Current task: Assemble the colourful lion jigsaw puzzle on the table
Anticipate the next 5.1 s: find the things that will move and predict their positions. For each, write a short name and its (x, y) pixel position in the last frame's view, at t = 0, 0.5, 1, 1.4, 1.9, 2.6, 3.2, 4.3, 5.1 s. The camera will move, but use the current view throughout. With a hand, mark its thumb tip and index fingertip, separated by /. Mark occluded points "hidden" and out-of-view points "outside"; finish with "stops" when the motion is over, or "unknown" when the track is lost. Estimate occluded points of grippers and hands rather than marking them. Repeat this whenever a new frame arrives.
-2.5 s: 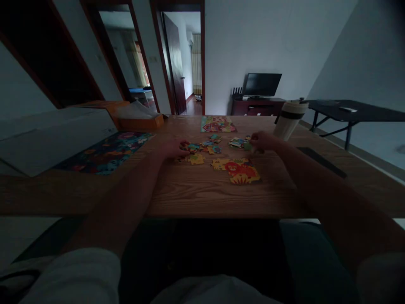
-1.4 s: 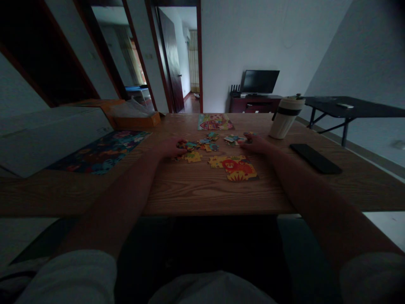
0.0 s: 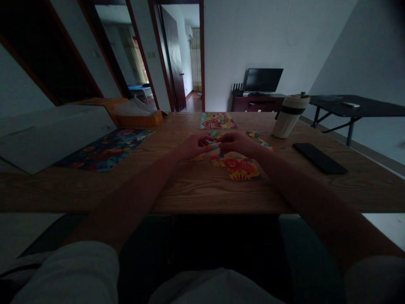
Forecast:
pale blue and red puzzle piece: hidden hidden hidden hidden hidden hidden hidden (180, 155) (172, 162)
left hand: (214, 148)/(215, 141) (205, 146)/(206, 142) (195, 141)/(198, 139) (176, 138)/(179, 140) (175, 139)/(177, 138) (176, 138)/(176, 139) (177, 143)/(177, 143) (181, 161)/(180, 153) (194, 146)/(195, 142)
right hand: (217, 147)/(217, 146) (230, 149)/(229, 149) (239, 139)/(237, 141) (254, 137)/(254, 138) (254, 139)/(255, 142) (253, 140)/(254, 142) (250, 143)/(251, 141) (250, 144)/(250, 143) (215, 167)/(210, 157)

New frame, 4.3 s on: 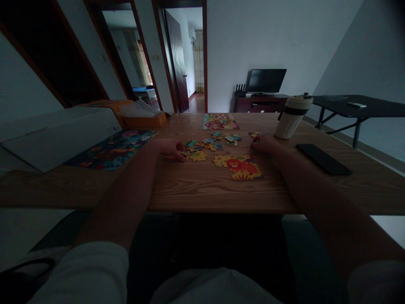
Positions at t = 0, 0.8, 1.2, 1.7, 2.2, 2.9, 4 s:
assembled lion puzzle section: (241, 167) (243, 171) (244, 173) (246, 173) (251, 175) stops
pale blue and red puzzle piece: (183, 155) (176, 161) stops
left hand: (184, 161)/(183, 153) (197, 147)/(197, 143) (206, 149)/(208, 146) (196, 140)/(198, 138) (184, 136)/(189, 135) (193, 145)/(194, 141) (198, 152)/(196, 148)
right hand: (253, 144)/(253, 143) (218, 167)/(213, 157) (223, 168)/(218, 160) (231, 171)/(227, 162) (236, 173)/(232, 163) (233, 164)/(233, 162) (233, 163)/(233, 161)

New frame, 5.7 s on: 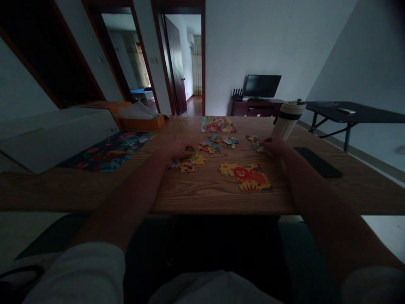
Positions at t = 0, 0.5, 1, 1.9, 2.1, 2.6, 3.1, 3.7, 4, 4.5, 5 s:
blue puzzle piece: hidden hidden hidden (189, 143) (190, 140) (202, 148) (235, 148) (246, 152) (251, 155) (253, 150) (230, 154)
left hand: (191, 154)/(194, 149) (188, 158)/(197, 151) (184, 146)/(190, 139) (189, 151)/(193, 143) (192, 148)/(195, 138) (199, 146)/(202, 142) (227, 145)/(231, 143) (235, 153)/(238, 146) (239, 160)/(241, 154) (232, 169)/(233, 159) (221, 168)/(224, 158)
right hand: (259, 144)/(263, 146) (253, 149)/(257, 145) (253, 149)/(256, 147) (253, 149)/(256, 148) (253, 149)/(255, 148) (251, 148)/(253, 145) (233, 149)/(230, 149) (238, 152)/(237, 152) (245, 156)/(246, 156) (248, 149)/(248, 151) (229, 153)/(228, 158)

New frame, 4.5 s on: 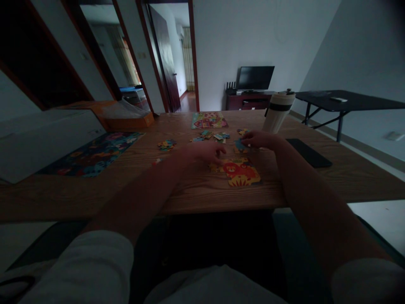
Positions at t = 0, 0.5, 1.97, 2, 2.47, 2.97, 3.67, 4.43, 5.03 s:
blue puzzle piece: (240, 145) (217, 150) (210, 158) stops
left hand: (223, 165)/(225, 154) (212, 165)/(215, 155) (210, 169)/(212, 163) (210, 169)/(212, 163) (202, 148)/(201, 145) unknown
right hand: (240, 144)/(240, 146) (221, 149)/(220, 154) (252, 132)/(251, 134) (252, 133)/(252, 135) (243, 142)/(244, 139) (237, 144)/(237, 142) (239, 143)/(239, 141) (219, 140)/(224, 132) (202, 140)/(203, 134)

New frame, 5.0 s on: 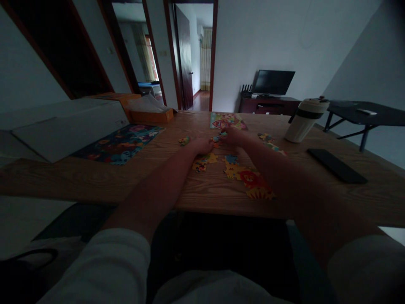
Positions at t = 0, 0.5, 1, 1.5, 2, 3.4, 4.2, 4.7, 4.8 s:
blue puzzle piece: hidden (221, 135) (231, 142) (232, 145) (236, 153) (239, 155) (241, 160) stops
right hand: (220, 140)/(221, 134) (215, 143)/(218, 139) (230, 149)/(229, 140) (232, 153)/(229, 142) (241, 157)/(237, 151) (247, 160)/(242, 158) (247, 168)/(238, 163) (248, 159)/(240, 157) (255, 146)/(250, 145)

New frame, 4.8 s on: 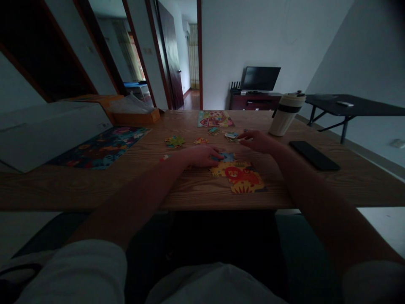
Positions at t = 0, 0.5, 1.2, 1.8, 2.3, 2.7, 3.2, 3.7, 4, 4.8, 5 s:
green puzzle piece: (175, 141) (182, 142) (189, 144) (189, 145) (190, 145) (192, 143) (192, 144) (194, 144) (194, 144) hidden hidden
left hand: (218, 165)/(225, 161) (196, 139)/(194, 136) (185, 143)/(186, 139) (183, 153)/(184, 141) (184, 153)/(187, 138) (184, 150)/(189, 134) (184, 143)/(187, 134) (184, 142)/(186, 138) (185, 141)/(187, 139) (202, 144)/(203, 142) (203, 146)/(205, 143)
right hand: (241, 142)/(237, 141) (263, 137)/(262, 132) (260, 144)/(255, 139) (258, 144)/(253, 142) (257, 144)/(253, 144) (258, 145)/(254, 145) (257, 145)/(253, 145) (255, 145)/(251, 144) (251, 144)/(250, 142) (227, 137)/(232, 130) (230, 140)/(233, 132)

